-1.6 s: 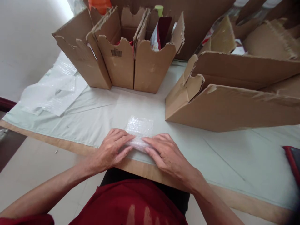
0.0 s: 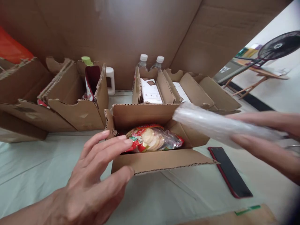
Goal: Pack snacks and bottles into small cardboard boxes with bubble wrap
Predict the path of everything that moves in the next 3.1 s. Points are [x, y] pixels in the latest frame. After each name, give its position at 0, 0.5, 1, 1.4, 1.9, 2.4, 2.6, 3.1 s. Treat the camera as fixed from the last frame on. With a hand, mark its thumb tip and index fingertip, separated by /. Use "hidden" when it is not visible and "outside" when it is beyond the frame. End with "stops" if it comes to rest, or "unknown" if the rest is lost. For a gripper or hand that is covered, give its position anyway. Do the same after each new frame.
cardboard box with clear red snack bag: [157, 141] [157, 141] [157, 141] [164, 161] [146, 173] [94, 156] [91, 155] [104, 134]
bubble wrap sheet: hidden [121, 131] [123, 129] [123, 150] [99, 163] [74, 164] [74, 166] [91, 144]

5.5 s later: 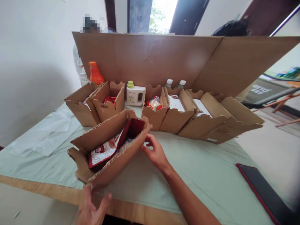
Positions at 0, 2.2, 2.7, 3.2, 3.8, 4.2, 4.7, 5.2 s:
cardboard box with maroon and white pouch: [112, 149] [163, 128] stops
bubble wrap sheet: [49, 128] hidden outside [144, 201] [145, 183] [144, 181] [147, 190] [148, 191]

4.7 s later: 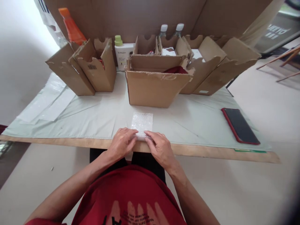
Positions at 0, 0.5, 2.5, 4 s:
bubble wrap sheet: [142, 127] [142, 127] hidden [144, 90]
left hand: [134, 136]/[138, 133] [135, 133]/[136, 127] [138, 88]/[145, 87] [126, 106]/[116, 88]

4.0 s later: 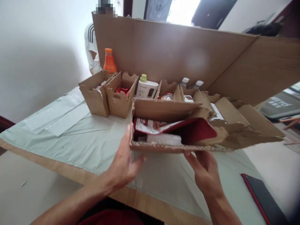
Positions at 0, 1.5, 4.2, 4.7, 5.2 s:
cardboard box with maroon and white pouch: [176, 128] [145, 100] stops
bubble wrap sheet: [164, 139] [150, 96] stops
bubble wrap sheet: [49, 116] [49, 116] [49, 116] [52, 111] [121, 145]
left hand: [142, 152]/[135, 128] [147, 136]/[144, 123] [67, 115]/[67, 112] [52, 110]/[52, 110] [115, 166]/[116, 168]
right hand: [183, 146]/[182, 137] [157, 122]/[151, 123] unknown

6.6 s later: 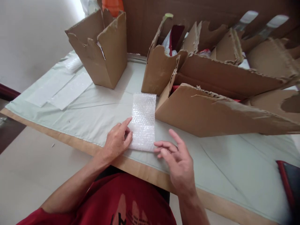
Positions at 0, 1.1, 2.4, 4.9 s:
bubble wrap sheet: [142, 124] [138, 130] [139, 135] hidden
left hand: [129, 131]/[133, 118] [126, 143]/[130, 138] [125, 143]/[118, 127] [169, 111]/[186, 95]
right hand: [162, 146]/[168, 129] [147, 156]/[140, 151] [144, 145]/[142, 138] unknown

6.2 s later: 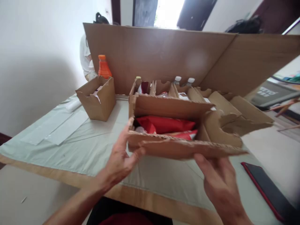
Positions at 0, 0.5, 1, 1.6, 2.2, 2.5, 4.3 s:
cardboard box with red snack packets: [178, 130] [104, 132] [104, 118] [119, 97] stops
cardboard box with white and purple packs: [97, 98] [97, 98] [97, 98] [97, 98] [95, 102] [99, 124] [160, 126]
bubble wrap sheet: [140, 130] [122, 133] [107, 135] hidden hidden hidden hidden
left hand: [139, 146]/[134, 130] [103, 163]/[85, 146] [110, 159]/[102, 141] [126, 130]/[123, 115] [87, 108]/[90, 110] [110, 133]/[115, 139] [129, 130]/[131, 122]
right hand: [190, 150]/[189, 139] [126, 122]/[133, 108] [122, 116]/[123, 106] [130, 121]/[130, 118] [130, 120]/[129, 117] [133, 119]/[131, 117] [173, 137]/[168, 135]

